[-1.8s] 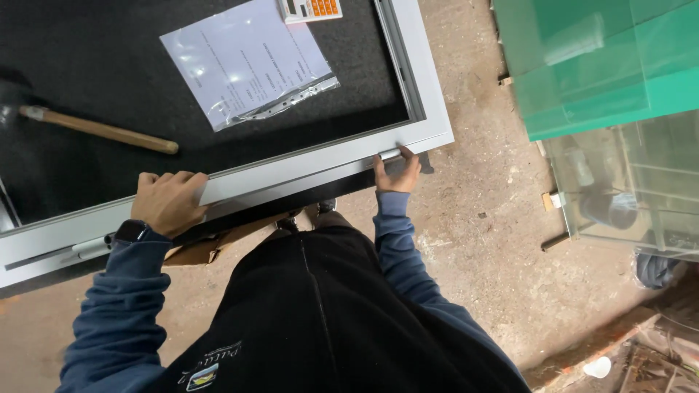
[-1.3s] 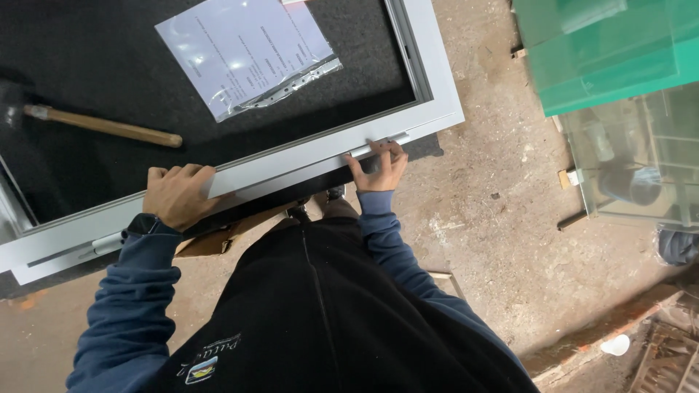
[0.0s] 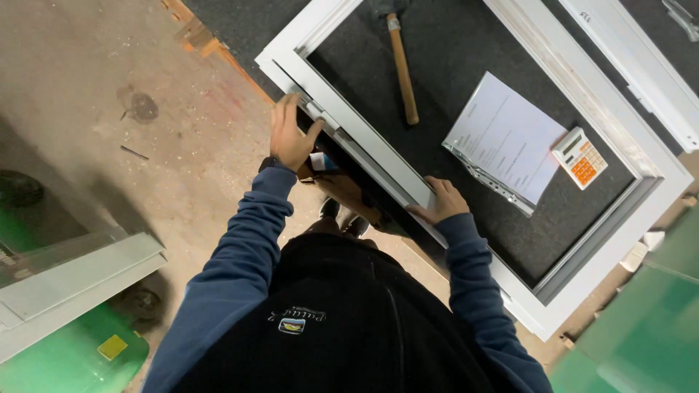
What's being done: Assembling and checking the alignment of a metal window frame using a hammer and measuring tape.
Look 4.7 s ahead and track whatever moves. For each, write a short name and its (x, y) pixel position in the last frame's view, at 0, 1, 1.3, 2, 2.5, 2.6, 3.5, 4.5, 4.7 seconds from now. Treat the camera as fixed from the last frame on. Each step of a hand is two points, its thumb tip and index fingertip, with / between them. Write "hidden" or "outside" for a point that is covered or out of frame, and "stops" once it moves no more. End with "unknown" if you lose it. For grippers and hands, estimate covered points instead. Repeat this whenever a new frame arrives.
white metal window frame: (382, 166) (368, 141) (366, 139) (372, 149) (375, 157) (374, 157) (445, 226) (450, 226) (431, 210)
left hand: (321, 121)/(299, 94) (291, 78)/(271, 60) (287, 81)/(271, 58) (296, 90)/(276, 66) (289, 82)/(285, 71) (289, 85)/(285, 75) (439, 241)/(457, 208) (471, 286)/(505, 279) (471, 275)/(497, 258)
right hand: (411, 208)/(428, 178) (411, 203)/(426, 181) (409, 201)/(425, 177) (412, 199)/(428, 179) (403, 195)/(419, 181) (405, 196)/(421, 181) (534, 304)/(578, 315) (548, 300)/(576, 312) (541, 297)/(578, 308)

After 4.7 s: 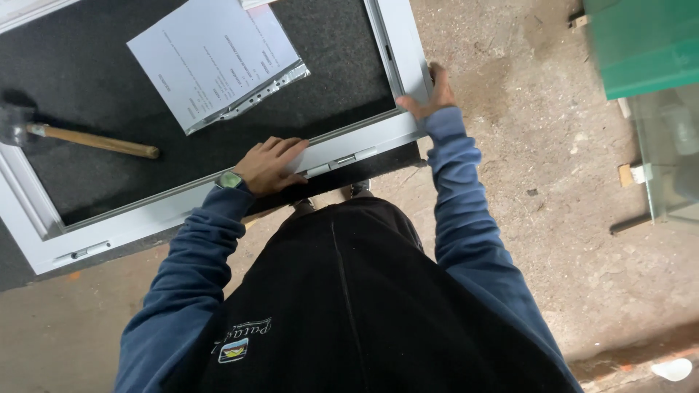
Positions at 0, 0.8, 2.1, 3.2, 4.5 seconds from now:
white metal window frame: (208, 194) (204, 192) (223, 187) (96, 237) (159, 213)
rubber mallet with wooden handle: (63, 134) (63, 134) (63, 134) (63, 134) (117, 196)
left hand: (303, 182)/(306, 142) (309, 176)/(305, 141) (318, 174)/(305, 140) (34, 265)/(25, 255) (136, 239)/(122, 209)
right hand: (399, 99)/(434, 62) (401, 98)/(429, 66) (412, 105)/(426, 82) (73, 247)/(69, 242) (116, 232)/(107, 204)

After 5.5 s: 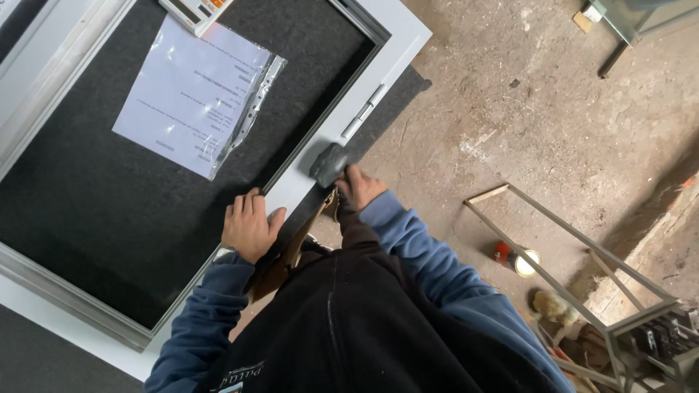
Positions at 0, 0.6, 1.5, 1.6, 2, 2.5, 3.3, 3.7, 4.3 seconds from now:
white metal window frame: (278, 207) (275, 197) (278, 195) (272, 202) (240, 243) (174, 302) (192, 288) (199, 282) (192, 283)
rubber mallet with wooden handle: (336, 175) (325, 184) (361, 138) (352, 149) (264, 297) (170, 384) (173, 375) (173, 374) outside
left hand: (283, 211)/(261, 201) (277, 208)/(256, 199) (275, 212)/(255, 197) (264, 226)/(242, 199) (122, 352)/(116, 341) (100, 359)/(98, 350) (119, 360)/(127, 346) (121, 357)/(129, 343) (120, 373)/(120, 351)
right hand: (339, 181)/(350, 174) (328, 190)/(338, 179) (359, 150)/(365, 136) (349, 159)/(351, 143) (262, 308)/(259, 293) outside/(174, 389) outside/(176, 384) outside/(173, 387) outside

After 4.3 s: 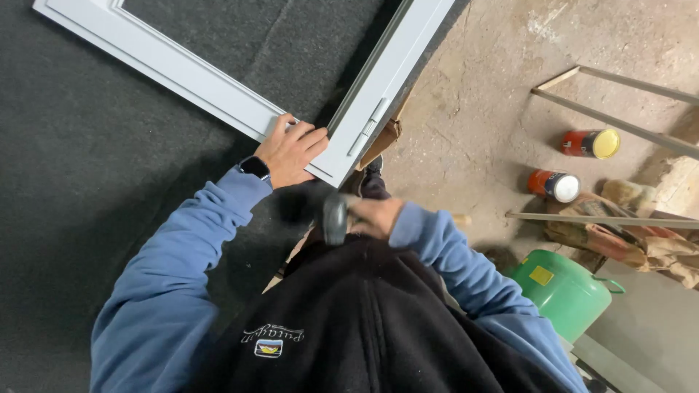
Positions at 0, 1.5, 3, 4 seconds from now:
white metal window frame: (421, 27) (406, 42) (411, 142) outside
rubber mallet with wooden handle: (352, 219) (348, 223) (399, 139) (472, 12)
left hand: (321, 171)/(325, 140) (323, 163)/(326, 137) (341, 241)/(340, 229) (317, 134)/(273, 119)
right hand: (359, 214)/(358, 197) (363, 213)/(363, 199) (400, 137)/(388, 120) (461, 38)/(471, 8)

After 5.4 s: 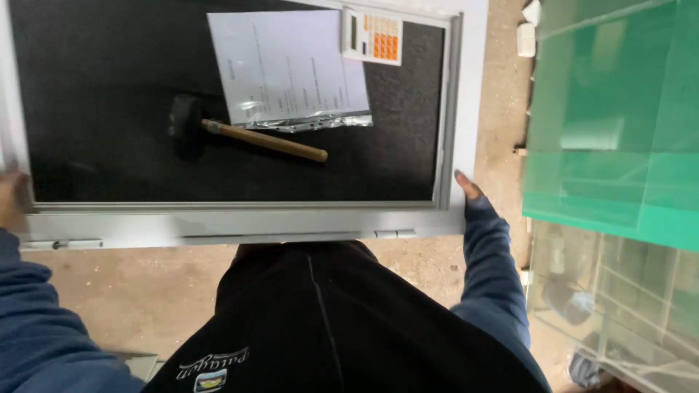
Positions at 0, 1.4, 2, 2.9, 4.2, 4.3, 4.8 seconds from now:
white metal window frame: (240, 224) (236, 220) (243, 215) (253, 217) (199, 257) (179, 258) (74, 239)
rubber mallet with wooden handle: (232, 131) (232, 131) (232, 131) (232, 131) (209, 134) (217, 120) (41, 127)
right hand: (458, 173)/(451, 167) (457, 167)/(487, 162) (463, 151)/(494, 163) (455, 155)/(489, 163) (254, 137)/(242, 111) (251, 123)/(245, 99) (116, 128)/(121, 102)

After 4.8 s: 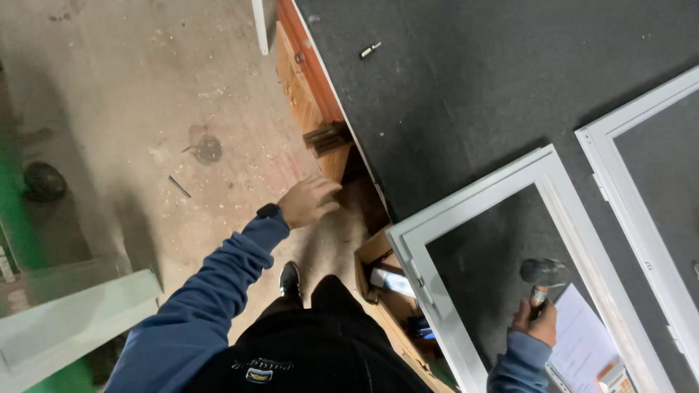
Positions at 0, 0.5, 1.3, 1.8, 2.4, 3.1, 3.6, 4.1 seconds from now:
rubber mallet with wooden handle: (538, 293) (512, 246) (291, 213) (327, 258) (375, 259) (361, 276) (343, 270) (368, 207)
red T-handle hex key: hidden outside (394, 46) (358, 236) (419, 245) (435, 251) stops
left hand: (340, 209)/(341, 186) outside (391, 72)/(393, 80) (346, 225)/(354, 240) (408, 248)/(398, 243) (416, 235)/(411, 249) stops
right hand: (524, 301)/(541, 298) (494, 245)/(507, 250) (297, 193)/(307, 205) (334, 236)/(338, 244) (372, 250)/(384, 267) (367, 259)/(364, 259) (346, 252)/(349, 277) (371, 199)/(367, 209)

